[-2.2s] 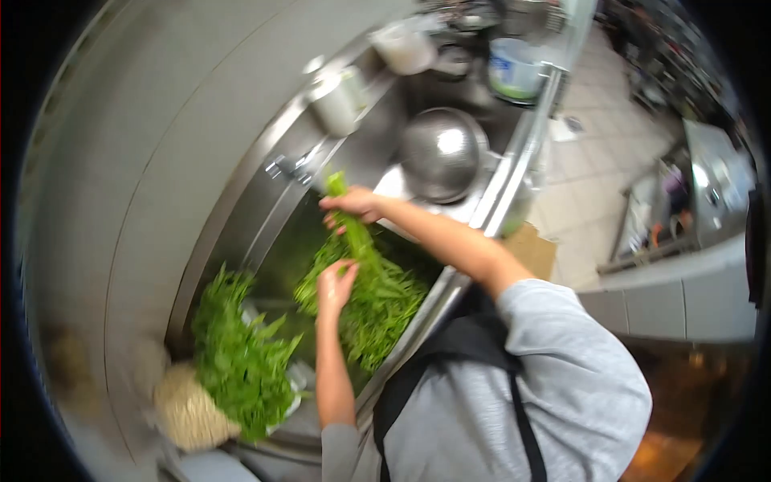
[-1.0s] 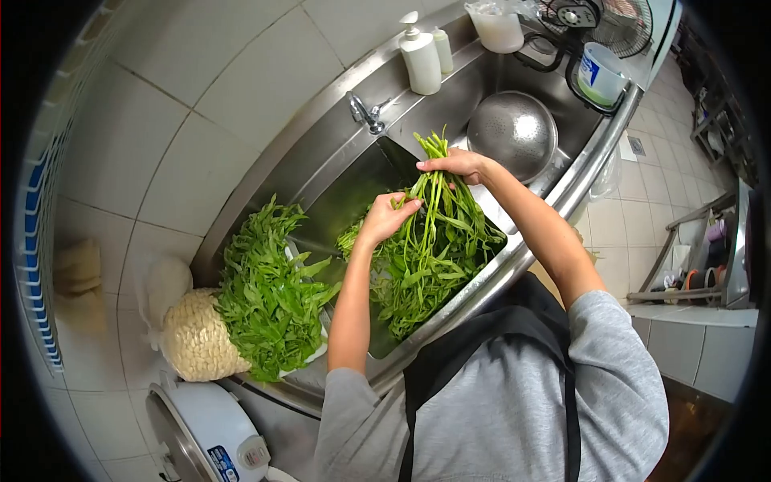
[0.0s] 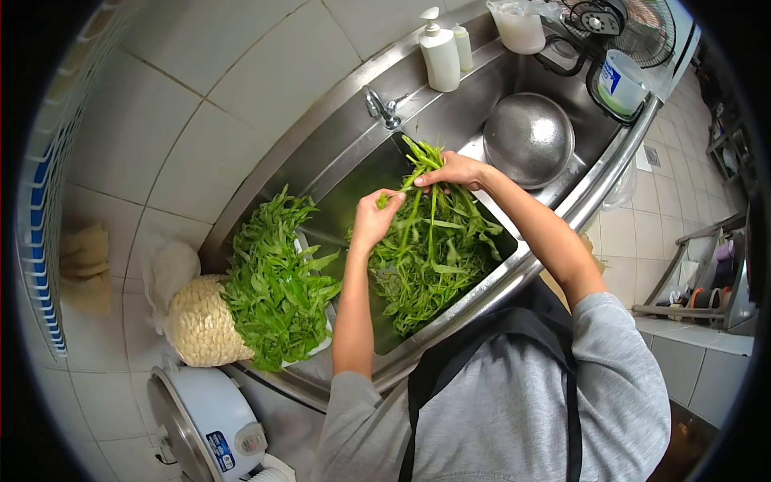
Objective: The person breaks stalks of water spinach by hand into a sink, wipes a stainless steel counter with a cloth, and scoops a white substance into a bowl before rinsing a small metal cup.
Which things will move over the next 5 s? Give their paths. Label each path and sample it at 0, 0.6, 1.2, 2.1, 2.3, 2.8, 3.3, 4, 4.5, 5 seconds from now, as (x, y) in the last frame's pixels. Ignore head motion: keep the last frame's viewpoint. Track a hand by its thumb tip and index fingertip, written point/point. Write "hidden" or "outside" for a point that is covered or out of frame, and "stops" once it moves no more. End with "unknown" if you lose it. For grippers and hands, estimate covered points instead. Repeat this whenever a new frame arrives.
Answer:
bunch of water spinach: (431, 187) (416, 192) (455, 172) (486, 158) (471, 166) (440, 174) (447, 167) (435, 180) (454, 162) (465, 186)
left hand: (403, 192)/(398, 195) (389, 191)/(389, 199) (391, 221)/(381, 217) (356, 199)/(363, 205) (384, 206)/(388, 213) (410, 220)/(419, 215) (393, 223)/(401, 209) (377, 209)/(387, 219) (392, 213)/(388, 206) (388, 207)/(395, 213)
right hand: (416, 179)/(419, 174) (399, 194)/(404, 189) (438, 153)/(442, 153) (456, 132)/(456, 133) (435, 135)/(441, 140) (407, 144)/(418, 151) (419, 137)/(425, 145) (409, 158)/(415, 166) (434, 133)/(436, 139) (454, 161)/(455, 171)

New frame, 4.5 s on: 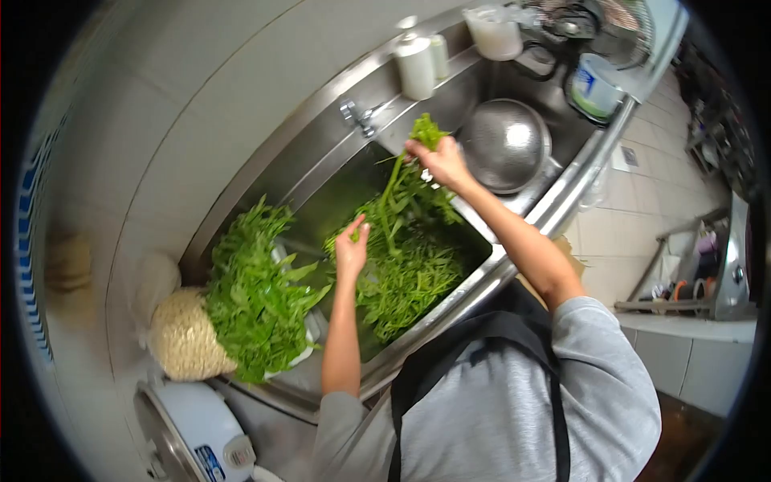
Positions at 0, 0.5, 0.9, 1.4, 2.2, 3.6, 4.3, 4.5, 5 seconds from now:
bunch of water spinach: (428, 169) (439, 192) (412, 234) (446, 196) (445, 195) (426, 203) (422, 191) (420, 192) (431, 192)
left hand: (367, 221)/(364, 215) (364, 216)/(371, 222) (328, 237)/(331, 236) (385, 226)/(381, 226) (415, 222)/(412, 218) (404, 222)/(395, 221) (378, 225)/(382, 229) (386, 223)/(386, 226) (346, 222)/(353, 225)
right hand: (408, 141)/(410, 147) (428, 168)/(429, 178) (401, 240)/(412, 237) (431, 158)/(421, 172) (426, 158)/(417, 176) (408, 166)/(400, 181) (393, 172)/(400, 178) (389, 174)/(396, 178) (402, 168)/(406, 175)

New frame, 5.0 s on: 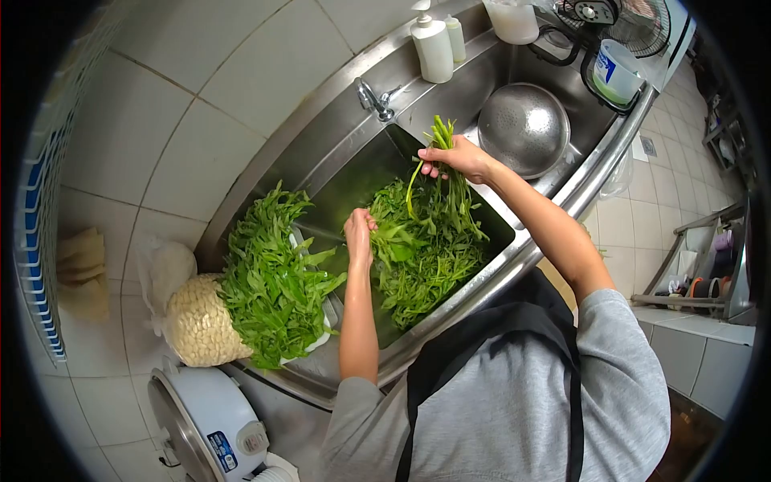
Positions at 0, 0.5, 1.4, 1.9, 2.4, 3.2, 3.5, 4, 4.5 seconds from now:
bunch of water spinach: (452, 175) (451, 179) (443, 192) (441, 196) (441, 185) (440, 189) (443, 192) (470, 181) (462, 171)
left hand: (364, 206)/(372, 208) (373, 224)/(367, 225) (379, 209)/(389, 219) (422, 227)/(420, 223) (392, 221)/(391, 222) (411, 203)/(405, 204) (406, 196)/(395, 193) (374, 220)/(377, 225) (391, 242)/(390, 249)
right hand: (421, 150)/(426, 158) (416, 154)/(414, 161) (412, 169)/(414, 179) (422, 147)/(414, 163) (409, 174)/(423, 177) (421, 140)/(420, 158) (409, 151)/(411, 168) (436, 143)/(435, 159) (442, 120)/(437, 144)

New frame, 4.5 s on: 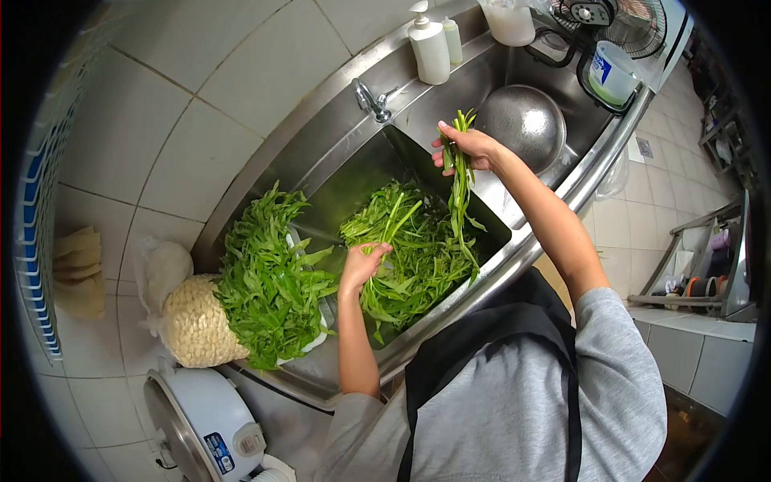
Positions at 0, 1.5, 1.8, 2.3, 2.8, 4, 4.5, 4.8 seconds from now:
bunch of water spinach: (459, 171) (441, 191) (445, 187) (457, 169) (446, 176) (444, 170) (428, 172) (434, 162)
left hand: (388, 242)/(387, 249) (429, 196)/(418, 193) (426, 194)/(416, 193) (414, 197)/(406, 196) (415, 177)/(409, 178) (429, 208)/(426, 206) (413, 199)/(416, 196) (372, 193)/(380, 199)
right hand: (439, 121)/(434, 144) (408, 168)/(425, 179) (412, 160)/(423, 175) (422, 145)/(429, 153) (411, 164)/(416, 171) (432, 126)/(429, 136) (407, 133)/(422, 148) (410, 122)/(422, 141)

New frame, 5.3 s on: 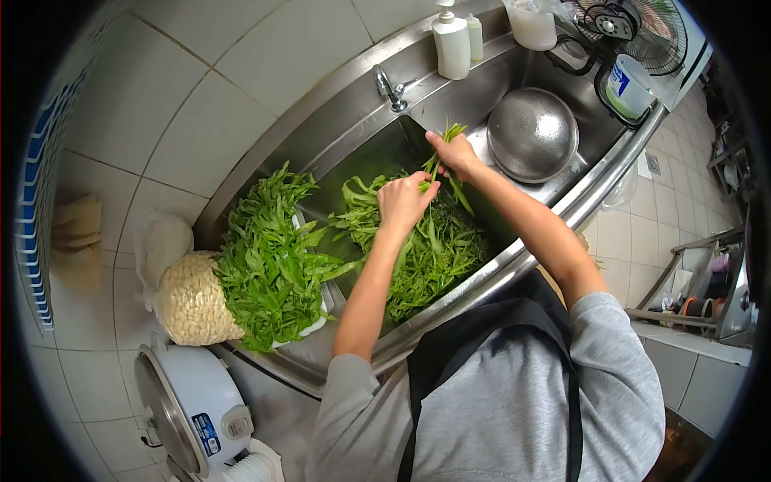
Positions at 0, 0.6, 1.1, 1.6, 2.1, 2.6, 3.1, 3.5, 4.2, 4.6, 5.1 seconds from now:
bunch of water spinach: (446, 163) (440, 152) (464, 174) (421, 102) hidden hidden hidden hidden hidden hidden hidden
handful of leafy water spinach stalks: (373, 207) (400, 223) (365, 210) (384, 175) (405, 128) (388, 158) (411, 178) (419, 164) (385, 179) (294, 226) hidden
left hand: (437, 182)/(426, 176) (383, 172)/(393, 181) (328, 169)/(334, 176) (365, 141)/(364, 144) (407, 109)/(404, 111) (378, 174)/(387, 163) (390, 165)/(385, 175) (419, 150)/(415, 151) (368, 167)/(370, 169) (320, 269)/(310, 270) (275, 294)/(270, 281)
right hand: (428, 131)/(437, 151) (419, 123)/(429, 144) (454, 141)/(454, 165) (412, 109)/(415, 97) (411, 100)/(408, 100) (388, 159)/(376, 150) (404, 149)/(403, 146) (408, 89)/(407, 84) (396, 192)/(374, 164) (324, 199)/(278, 213) (308, 284)/(309, 291)

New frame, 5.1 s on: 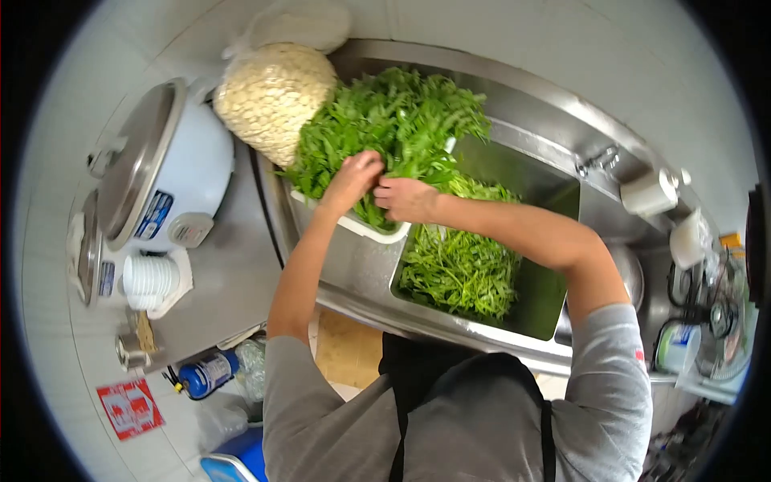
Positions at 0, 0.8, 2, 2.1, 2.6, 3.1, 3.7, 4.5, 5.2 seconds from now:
bunch of water spinach: hidden (493, 202) (524, 187) (529, 178) (565, 197) (622, 262) (642, 254) (584, 242) (599, 250)
left hand: (369, 176)/(379, 163) (442, 269)/(456, 256) (489, 246)/(487, 236) (486, 211)/(480, 198) (534, 197)/(537, 188) (598, 250)/(600, 240) (608, 237)/(605, 232) (547, 224)/(543, 229) (561, 223)/(560, 210)
right hand: (409, 205)/(399, 208) (468, 213)/(467, 213) (520, 180)/(524, 169) (528, 176)/(531, 161) (549, 194)/(554, 180) (633, 250)/(626, 250) (640, 244)/(633, 234) (578, 197)/(576, 202) (600, 205)/(598, 210)

